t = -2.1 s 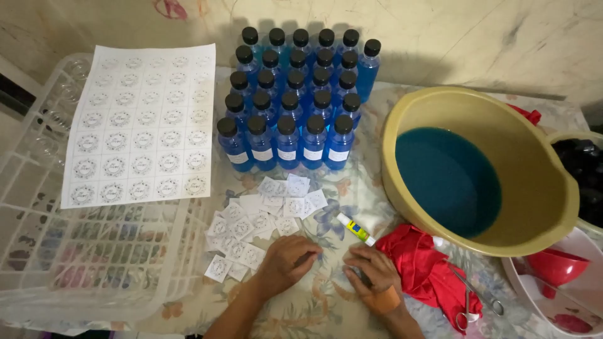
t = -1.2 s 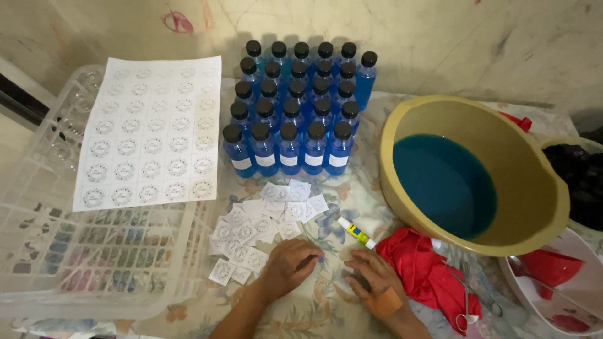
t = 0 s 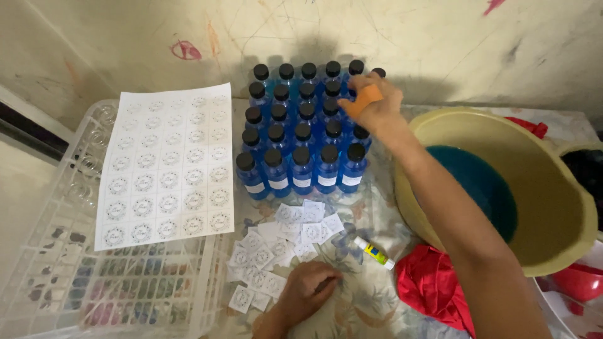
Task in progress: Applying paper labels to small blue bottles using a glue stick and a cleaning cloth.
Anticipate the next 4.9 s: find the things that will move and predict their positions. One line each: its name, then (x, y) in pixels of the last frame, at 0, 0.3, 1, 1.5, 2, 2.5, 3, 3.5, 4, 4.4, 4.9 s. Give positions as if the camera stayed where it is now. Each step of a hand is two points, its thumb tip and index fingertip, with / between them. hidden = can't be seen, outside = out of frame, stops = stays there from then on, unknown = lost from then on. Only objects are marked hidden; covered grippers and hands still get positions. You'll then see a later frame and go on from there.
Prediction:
blue bottle with black cap: (331, 115) (331, 115) (331, 115) (331, 115) (331, 115) (331, 115) (331, 115) (331, 115) (331, 114) (331, 114) (340, 91)
blue bottle with black cap and white label: (356, 116) (356, 116) (356, 116) (359, 112) (362, 108) (400, 105) (376, 95) (355, 116) (355, 118) stops
right hand: (337, 97)/(351, 89) (300, 141)/(293, 124) (299, 140)/(298, 124) (342, 104)/(345, 95) (355, 102)/(361, 94) (411, 71)/(425, 52) (373, 74)/(388, 59) (347, 114)/(353, 102) (327, 110)/(330, 99) (321, 114)/(330, 101) (338, 61)/(351, 47)

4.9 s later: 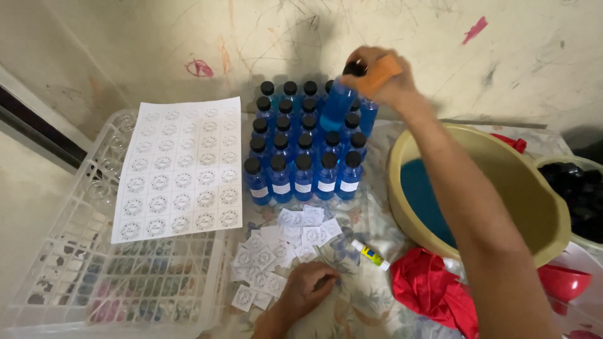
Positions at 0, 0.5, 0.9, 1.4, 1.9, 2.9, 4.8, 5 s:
blue bottle with black cap: (339, 102) (364, 143) (354, 328) (385, 329) (354, 316) (378, 314) (357, 276) (361, 283)
red cleaning cloth: (432, 291) (432, 291) (432, 291) (432, 291) (432, 291) (370, 251) (361, 291) (366, 275)
left hand: (336, 279)/(340, 276) (324, 275)/(327, 267) (303, 281)/(316, 247) (291, 231)/(291, 211) (350, 308)/(357, 278) (355, 269)/(386, 269) (348, 268)/(362, 262) (350, 268)/(361, 276)
right hand: (337, 77)/(348, 66) (369, 120)/(369, 102) (350, 323)/(352, 298) (395, 328)/(399, 311) (403, 293)/(401, 257) (384, 247)/(376, 228) (367, 291)/(377, 269) (380, 270)/(379, 251)

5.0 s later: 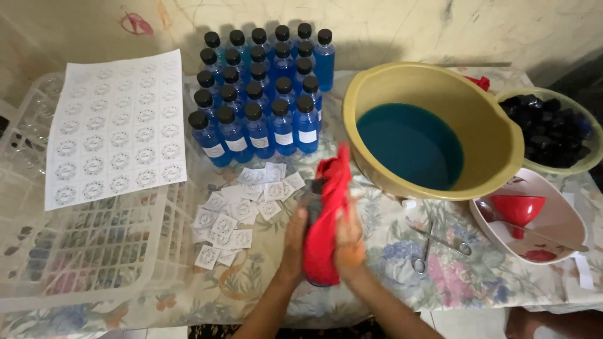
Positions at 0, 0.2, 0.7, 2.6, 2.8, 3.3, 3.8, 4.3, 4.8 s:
blue bottle with black cap: (315, 224) (282, 214) (304, 207) (303, 216) (307, 214) (300, 212) stops
red cleaning cloth: (327, 221) (315, 258) (332, 236) (423, 246) (414, 237) (419, 243) stops
yellow and white glue stick: (329, 206) (329, 206) (329, 206) (329, 206) (329, 206) (329, 206) (357, 204) (386, 219) (388, 217)
small square paper label: hidden hidden hidden hidden hidden hidden hidden (267, 188) (238, 186)
left hand: (302, 210)/(317, 219) (254, 204)/(287, 195) (284, 194)/(322, 197) (307, 223)/(299, 194) (313, 221)/(308, 195) (296, 222)/(295, 186) (283, 193)/(278, 172) (270, 190)/(270, 175) (250, 181)/(249, 178)
right hand: (341, 214)/(341, 198) (325, 264)/(332, 245) (341, 261)/(347, 241) (422, 229)/(416, 222) (390, 241)/(394, 224) (339, 212)/(340, 202) (361, 212)/(362, 195) (394, 226)/(397, 211) (407, 217)/(397, 206)

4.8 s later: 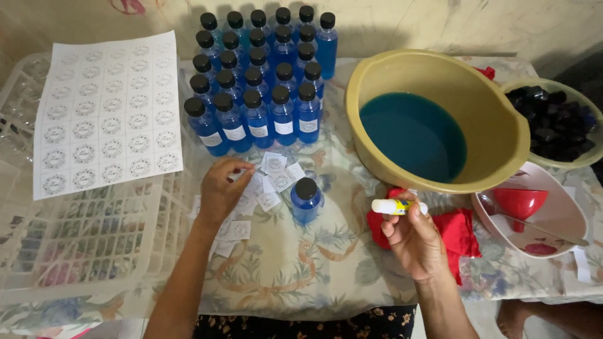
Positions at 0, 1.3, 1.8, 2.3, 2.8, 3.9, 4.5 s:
yellow and white glue stick: (399, 207) (448, 264) (405, 264) (391, 254) (375, 250) (376, 240) (371, 234)
small square paper label: (239, 174) (341, 227) (348, 232) (351, 226) (354, 221) (341, 216) (336, 215)
left hand: (252, 169)/(251, 166) (340, 239)/(335, 238) (345, 241)/(359, 218) (348, 239)/(361, 209) (345, 234)/(357, 206) (335, 222)/(345, 197) (334, 221)/(350, 218)
right hand: (414, 208)/(403, 197) (440, 271)/(454, 251) (391, 260)/(408, 247) (377, 246)/(393, 239) (368, 243)/(384, 237) (367, 236)/(378, 225) (362, 232)/(376, 226)

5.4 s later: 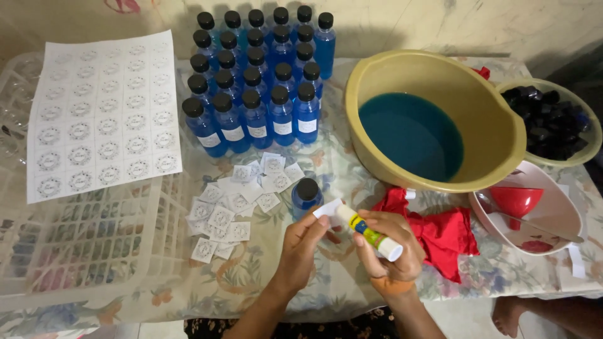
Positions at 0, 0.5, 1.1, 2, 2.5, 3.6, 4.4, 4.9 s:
yellow and white glue stick: (368, 233) (378, 235) (365, 233) (352, 241) (355, 233) (355, 229) (358, 235) (362, 204)
small square paper label: (329, 211) (326, 208) (330, 207) (335, 208) (334, 208) (336, 207) (337, 210) (292, 211)
left hand: (325, 217)/(340, 205) (320, 214)/(336, 202) (325, 216)/(343, 200) (302, 213)/(350, 207) (318, 217)/(346, 208) (334, 222)/(350, 216) (332, 223)/(346, 211) (285, 220)/(289, 207)
right hand: (359, 233)/(373, 226) (367, 235)/(381, 231) (348, 235)/(360, 227) (343, 239)/(358, 232) (351, 231)/(361, 225) (355, 229)/(368, 222) (354, 232)/(366, 226) (356, 201)/(364, 190)

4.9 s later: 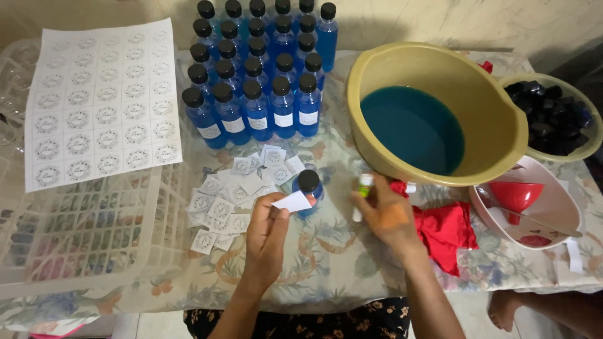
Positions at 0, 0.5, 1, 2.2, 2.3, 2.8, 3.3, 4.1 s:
blue bottle with black cap: (307, 192) (307, 192) (307, 192) (317, 204) (316, 205) (320, 206) stops
yellow and white glue stick: (363, 196) (348, 190) stops
small square paper label: (292, 202) (318, 232) (325, 239) (338, 224) (335, 224) (332, 219) stops
left hand: (285, 212)/(290, 199) (297, 225)/(313, 229) (306, 231)/(321, 237) (306, 192)/(323, 180) (304, 194)/(323, 184) (313, 207)/(326, 180) (327, 211)/(328, 179) (327, 212)/(329, 180)
right hand: (356, 194)/(364, 183) (357, 206)/(351, 205) (336, 245)/(335, 247) (350, 230)/(348, 225) (347, 231)/(346, 227) (344, 226)/(344, 223) stops

